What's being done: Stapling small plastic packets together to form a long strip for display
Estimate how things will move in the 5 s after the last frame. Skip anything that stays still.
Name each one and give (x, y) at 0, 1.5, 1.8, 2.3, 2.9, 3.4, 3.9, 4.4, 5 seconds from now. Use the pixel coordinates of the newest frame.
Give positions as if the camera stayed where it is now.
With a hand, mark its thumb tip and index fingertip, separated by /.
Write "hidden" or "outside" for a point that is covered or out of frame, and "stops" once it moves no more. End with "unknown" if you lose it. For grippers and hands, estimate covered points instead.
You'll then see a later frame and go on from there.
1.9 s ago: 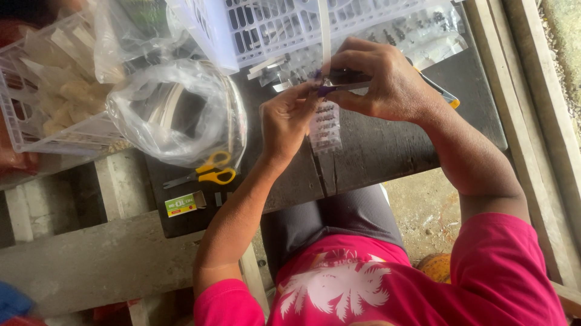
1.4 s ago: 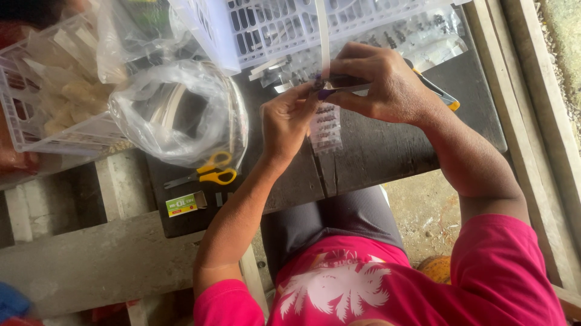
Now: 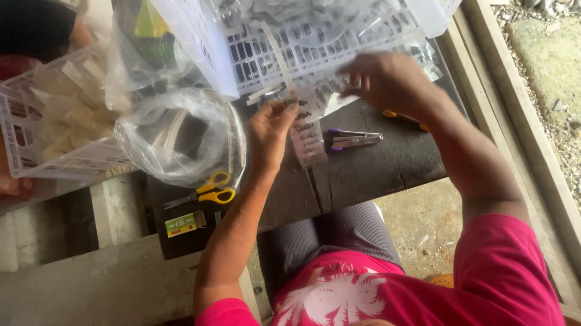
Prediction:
long strip of clear packets on a white backing: (304, 122) (319, 129) (309, 136) (307, 133) (319, 134) (315, 136) (322, 141) stops
small clear packet of dark bits: hidden hidden hidden hidden (335, 91) (322, 93) (324, 104) (325, 107) (324, 111)
left hand: (295, 108)/(295, 110) (314, 119)/(312, 119) (307, 121)/(307, 118) (306, 123)/(306, 122) (312, 117)/(312, 115) (309, 115)/(309, 112) (321, 120)/(319, 114) (310, 123)/(316, 114) (313, 117)/(314, 114)
right hand: (341, 85)/(335, 71) (271, 59)/(291, 62) (284, 63)/(277, 45) (317, 71)/(322, 68) (334, 85)/(333, 79) (335, 87)/(335, 84) (317, 96)/(325, 94) (317, 98)/(322, 99) (316, 103)/(320, 95)

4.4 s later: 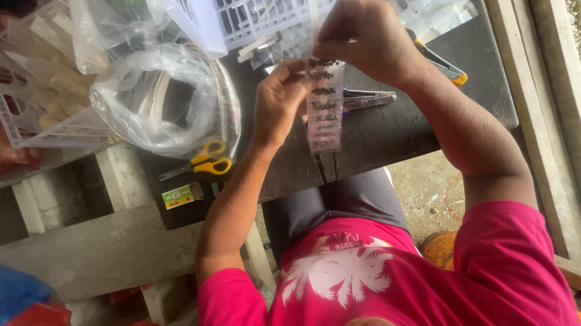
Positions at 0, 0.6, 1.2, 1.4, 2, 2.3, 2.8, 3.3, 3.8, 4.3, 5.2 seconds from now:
purple and metal stapler: (368, 99) (368, 99) (368, 99) (368, 99) (368, 99) (368, 99) (368, 99) (376, 34) (346, 61) (343, 69) (372, 47)
left hand: (307, 83)/(313, 71) (309, 75)/(311, 72) (296, 68)/(313, 70) (312, 76)/(314, 74) (313, 76)/(315, 74) (307, 76)/(311, 75) (308, 73)/(312, 74) (310, 77)/(312, 73) (316, 83)/(316, 70) stops
right hand: (314, 51)/(321, 51) (314, 57)/(318, 46) (310, 59)/(317, 54) (309, 60)/(319, 58) (309, 61)/(318, 60) (342, 40)/(338, 30) (347, 121)/(345, 77) (364, 58)/(359, 18) (332, 88)/(321, 46) (326, 95)/(319, 57) (360, 73)/(353, 31)

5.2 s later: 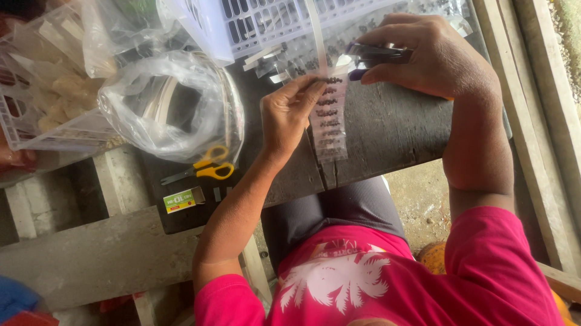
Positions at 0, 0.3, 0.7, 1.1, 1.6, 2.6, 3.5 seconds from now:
long strip of clear packets on a white backing: (328, 114) (328, 114) (331, 117) (331, 117) (331, 116) (328, 117) outside
purple and metal stapler: (377, 58) (376, 60) (354, 76) (350, 78) (349, 76) (345, 78) (389, 107)
left hand: (322, 91)/(321, 77) (323, 90)/(323, 78) (328, 92)/(328, 79) (326, 95)/(325, 78) (325, 94)/(324, 76) (324, 92)/(322, 75) outside
right hand: (366, 82)/(359, 42) (363, 87)/(355, 45) (340, 101)/(330, 66) (337, 97)/(328, 67) (336, 93)/(327, 63) (328, 88)/(325, 64) (261, 246)/(245, 237)

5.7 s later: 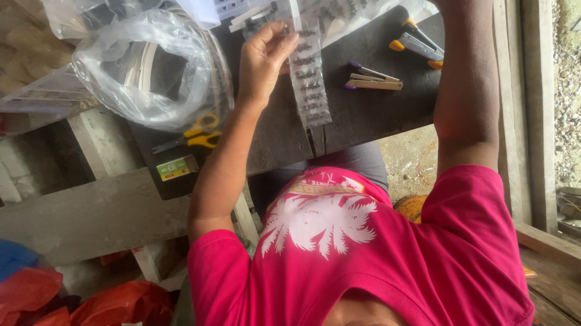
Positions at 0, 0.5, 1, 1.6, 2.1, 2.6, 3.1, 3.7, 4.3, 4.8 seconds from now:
long strip of clear packets on a white backing: (307, 72) (306, 74) (297, 82) (297, 86) (310, 86) (314, 89) (319, 86) (323, 88) stops
small clear packet of dark bits: hidden hidden hidden (313, 23) (322, 42) (324, 46) (326, 36) (333, 40) stops
left hand: (296, 37)/(298, 31) (294, 40)/(297, 31) (287, 47)/(291, 32) (291, 48)/(290, 28) (298, 49)/(308, 36) (308, 52)/(310, 46) (318, 57)/(306, 23) (316, 56)/(313, 29) (321, 60)/(310, 21) (304, 55)/(317, 31)

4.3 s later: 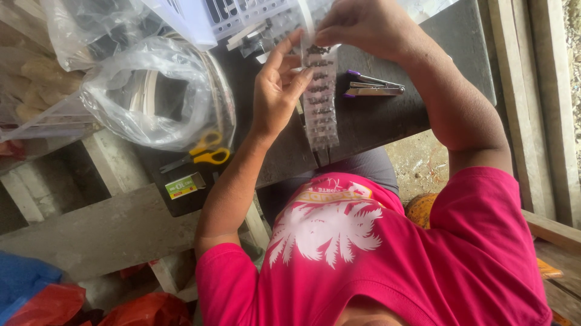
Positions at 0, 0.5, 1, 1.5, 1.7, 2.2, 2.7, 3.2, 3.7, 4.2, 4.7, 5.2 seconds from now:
long strip of clear packets on a white backing: (320, 97) (320, 99) (318, 102) (318, 104) (319, 105) (316, 102) (312, 100) (314, 119) (322, 199) (318, 228) (308, 238) (298, 239)
small clear packet of dark bits: (320, 50) (320, 52) (318, 58) (319, 60) (320, 61) (315, 59) (305, 56) hidden hidden hidden hidden hidden
left hand: (313, 70)/(299, 33) (296, 67)/(307, 42) (312, 69)/(315, 60) (313, 71)/(314, 59) (314, 71)/(315, 61) (306, 68)/(310, 60) (297, 65)/(301, 56) (312, 126)/(310, 111) (404, 243)/(397, 258) (375, 277)/(379, 284) (344, 286)/(355, 301) (328, 273)/(332, 282)
right hand: (317, 39)/(318, 38) (314, 42)/(324, 42) (313, 47)/(320, 48) (307, 53)/(323, 50) (313, 54)/(325, 52) (319, 40)/(319, 37) (353, 90)/(352, 86) (311, 134)/(313, 130) (268, 174)/(271, 168) (239, 194)/(239, 199) (250, 180)/(252, 180) (268, 163)/(271, 157)

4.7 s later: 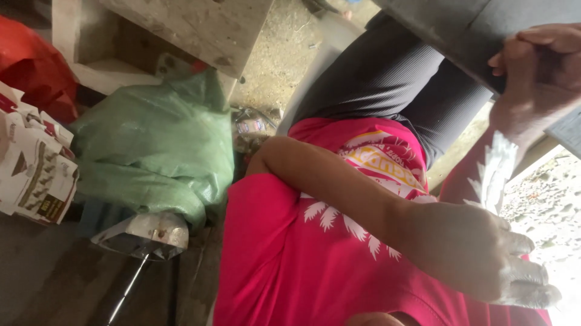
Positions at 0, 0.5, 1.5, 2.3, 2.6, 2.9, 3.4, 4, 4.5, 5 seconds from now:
long strip of clear packets on a white backing: (493, 177) (446, 162) hidden outside outside outside outside outside outside outside
left hand: (515, 259)/(552, 291) (494, 232)/(529, 252) (537, 177)/(565, 175) outside outside outside outside outside outside outside
right hand: (516, 39)/(526, 41) (530, 42)/(530, 39) (541, 53)/(544, 64) outside outside outside outside outside outside outside

